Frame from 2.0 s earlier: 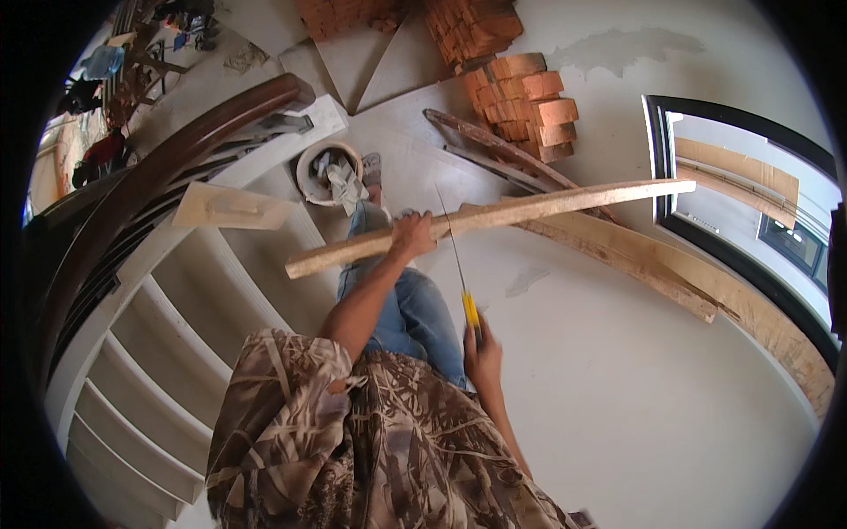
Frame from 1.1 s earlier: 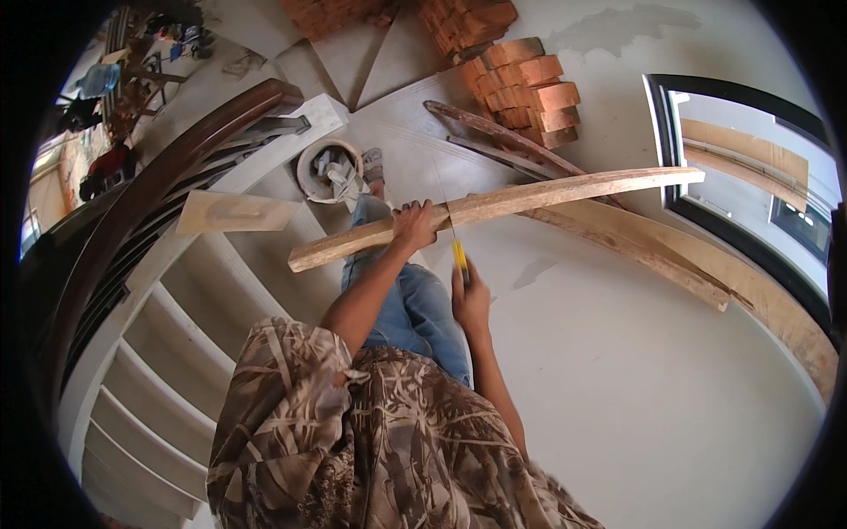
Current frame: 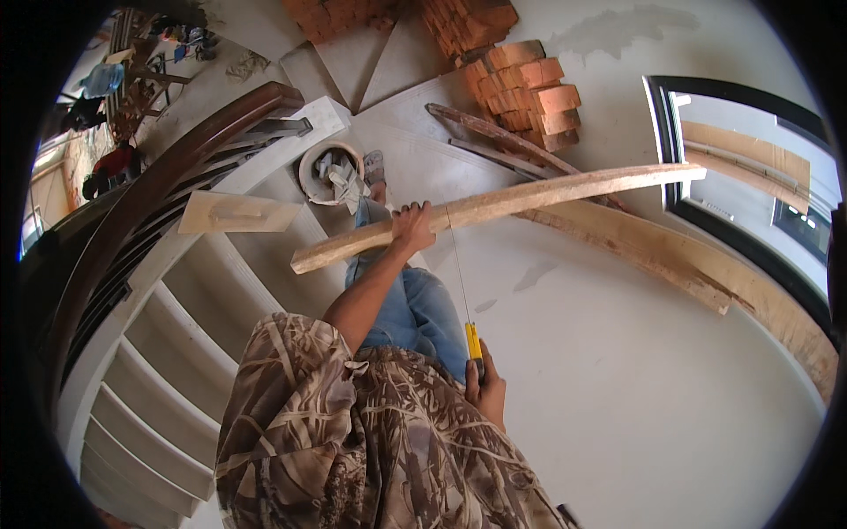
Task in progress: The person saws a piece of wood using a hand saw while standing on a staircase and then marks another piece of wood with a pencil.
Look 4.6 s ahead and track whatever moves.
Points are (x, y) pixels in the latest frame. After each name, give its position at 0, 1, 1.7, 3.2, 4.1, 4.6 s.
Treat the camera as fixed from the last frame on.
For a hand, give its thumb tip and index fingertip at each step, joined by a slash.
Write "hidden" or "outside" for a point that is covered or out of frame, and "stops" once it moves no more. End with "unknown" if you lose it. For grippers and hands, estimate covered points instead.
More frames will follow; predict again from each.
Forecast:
yellow-handled hand saw: (471, 333) (466, 310) (475, 318) (501, 304) (491, 232) (549, 193)
pale medium-length wooden plank: (545, 192) (546, 206) (547, 203) (545, 197) (597, 204) (633, 175)
short wooden offcut: hidden hidden hidden hidden (346, 240) (525, 224)
left hand: (427, 235)/(423, 212) (425, 239)/(424, 220) (430, 218)/(422, 208) (418, 233)/(411, 197) (396, 229)/(394, 183) (466, 236)/(488, 191)
right hand: (466, 352)/(479, 331) (465, 339)/(478, 315) (477, 346)/(485, 325) (491, 330)/(503, 312) (505, 192)/(494, 185) (579, 168)/(570, 154)

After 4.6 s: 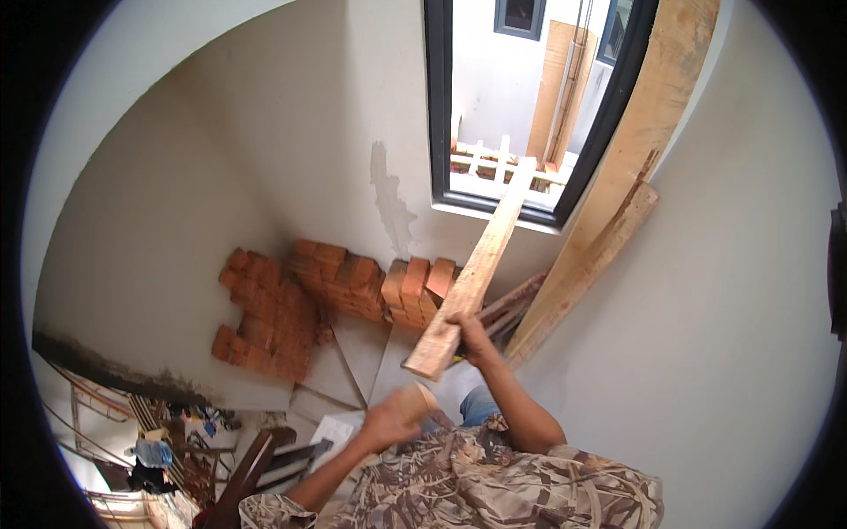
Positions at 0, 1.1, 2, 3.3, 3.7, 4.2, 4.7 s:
yellow-handled hand saw: (462, 350) (477, 208) (502, 244) (536, 403) (535, 387) (541, 397) (521, 393)
pale medium-length wooden plank: (479, 268) (482, 229) (521, 174) stops
short wooden offcut: (418, 402) (434, 311) (371, 297) (448, 269) stops
long weathered wooden plank: (589, 271) (589, 271) (589, 271) (589, 271) (589, 271) (595, 267) (412, 281)
left hand: (425, 437)/(413, 399) (439, 333)/(413, 318) (352, 288)/(323, 293) (465, 294)/(472, 281) (501, 298)/(498, 287) (590, 315)/(585, 290) (447, 315)/(439, 310)
right hand: (451, 317)/(446, 312) (504, 198)/(486, 212) (516, 252)/(509, 245) (539, 413)/(543, 415) (540, 397)/(541, 396) (538, 401)/(538, 399) (529, 407)/(533, 406)

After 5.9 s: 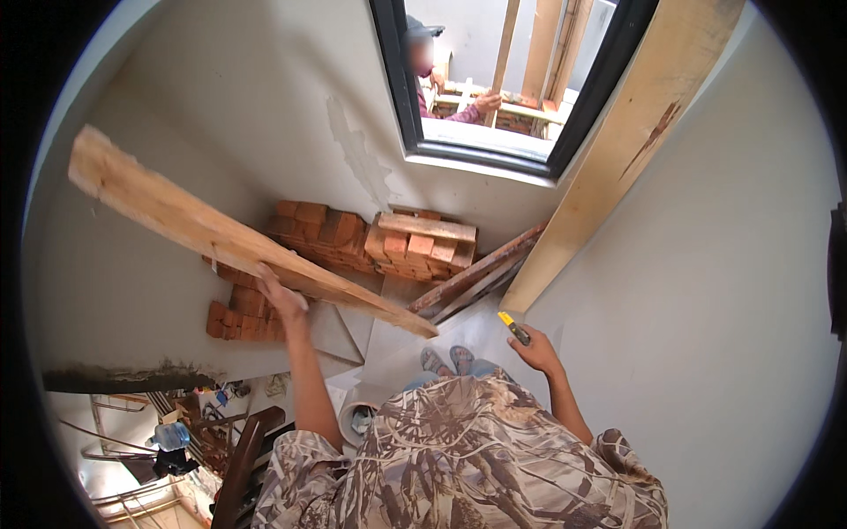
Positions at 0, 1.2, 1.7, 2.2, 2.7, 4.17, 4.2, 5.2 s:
yellow-handled hand saw: (508, 321) (540, 304) (553, 281) stops
pale medium-length wooden plank: (504, 56) (504, 56) (504, 56) (457, 114) (478, 87) (360, 457) (364, 459) (317, 516)
long weathered wooden plank: (251, 251) (292, 323) (281, 311) (240, 345) (223, 424) (358, 500) (363, 501) outside
left hand: (254, 266)/(268, 250) (254, 329)/(250, 318) (260, 332)/(250, 324) (287, 373)/(285, 349) (235, 429)/(257, 398) outside/(302, 520) outside/(306, 523) (304, 517)/(305, 509)
right hand: (510, 341)/(515, 328) (539, 316)/(538, 313) (496, 251)/(495, 247) (452, 107)/(454, 111) (475, 150)/(465, 141) (392, 465)/(359, 440) (392, 472)/(361, 446) (420, 439)/(393, 424)

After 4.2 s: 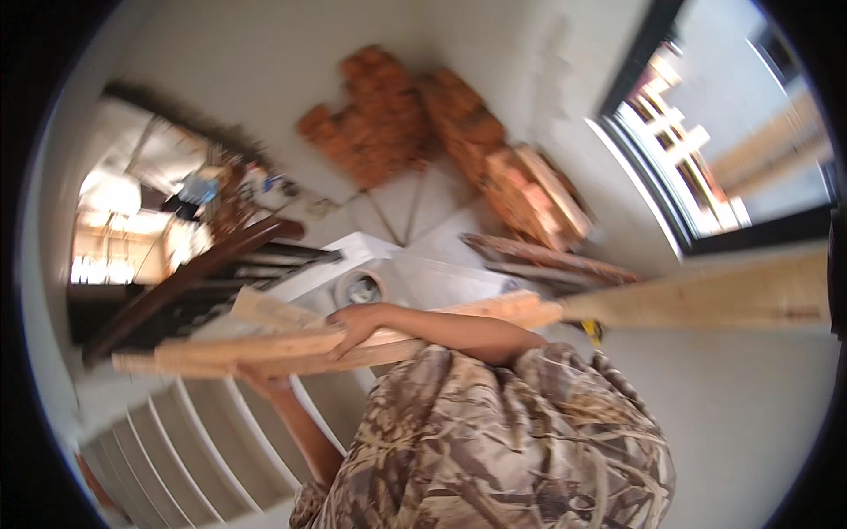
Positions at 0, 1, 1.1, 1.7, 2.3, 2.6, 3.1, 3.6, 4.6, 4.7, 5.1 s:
yellow-handled hand saw: (590, 329) (590, 329) (590, 329) (590, 329) (590, 329) (590, 329) (591, 374) (555, 368) (515, 333) (516, 338) (491, 279)
pale medium-length wooden plank: (324, 340) (253, 355) (234, 374) (175, 393) (484, 292) (445, 314) (420, 325) (411, 301) (428, 274) stops
long weathered wooden plank: (298, 365) (248, 358) (242, 365) (91, 264) (536, 151) (525, 241) (483, 306) (471, 287) (488, 269) stops
left hand: (239, 366)/(241, 345) (243, 342)/(250, 336) (241, 350)/(246, 338) (279, 371)/(254, 298) (436, 265)/(433, 251) (436, 288)/(422, 296) (418, 331)/(406, 337) (410, 315)/(400, 314) (434, 286)/(424, 287) stops
right hand: (338, 362)/(333, 321) (381, 355)/(371, 325) (388, 355)/(374, 321) (357, 367)/(312, 323) (380, 327)/(415, 301) (490, 348)/(500, 336) (598, 385)/(609, 380) (564, 381)/(572, 382) (516, 369)/(522, 353) (518, 374)/(524, 359) (498, 308)/(503, 300)

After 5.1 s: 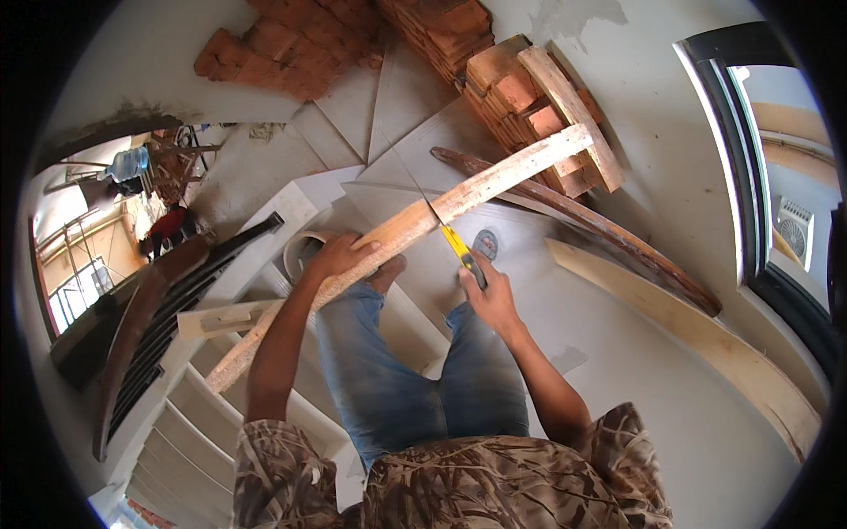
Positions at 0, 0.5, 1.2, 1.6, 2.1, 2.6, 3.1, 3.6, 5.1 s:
yellow-handled hand saw: (451, 239) (455, 244) (466, 259) (490, 258) (500, 258) (491, 259) (478, 262) (478, 260) (467, 256)
pale medium-length wooden plank: (351, 261) (351, 259) (357, 284) (381, 285) (386, 291) (385, 291) (390, 280) (327, 234) hidden
long weathered wooden plank: (447, 208) (446, 207) (455, 217) (478, 219) (477, 220) (477, 219) (469, 222) (430, 248) (430, 248)
left hand: (377, 247)/(360, 243) (375, 242)/(357, 240) (400, 257)/(389, 251) (427, 259)/(416, 252) (431, 263)/(423, 253) (429, 260)/(421, 252) (426, 271)/(409, 237) (339, 253)/(313, 228) unknown
right hand: (469, 278)/(475, 258) (465, 277)/(473, 257) (481, 287)/(483, 263) (501, 285)/(505, 266) (509, 287)/(514, 272) (501, 281)/(508, 279) (488, 284)/(494, 262) (489, 281)/(494, 263) (463, 270)/(470, 246)

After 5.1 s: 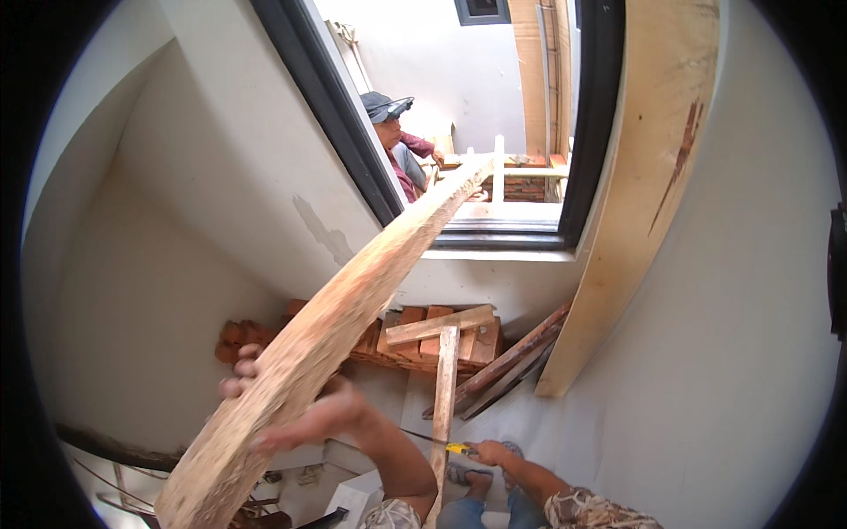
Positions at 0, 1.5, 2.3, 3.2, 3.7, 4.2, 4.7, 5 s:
yellow-handled hand saw: (451, 447) (448, 447) (478, 452) (447, 441) (448, 439) (450, 440) (455, 437) (455, 435)
long weathered wooden plank: (443, 403) (447, 446) (452, 457) (440, 479) stops
left hand: (245, 444)/(214, 389) (457, 452)/(439, 447) (462, 449)/(449, 443) (415, 476)/(399, 479) (380, 518)/(375, 513) (374, 519)/(370, 512) outside outside
right hand: (468, 458)/(463, 443) (461, 456)/(457, 442) (489, 464)/(486, 447) (457, 447)/(454, 436) (456, 447)/(456, 435) (455, 448)/(457, 435) (459, 444)/(470, 441) (460, 443)/(464, 431)

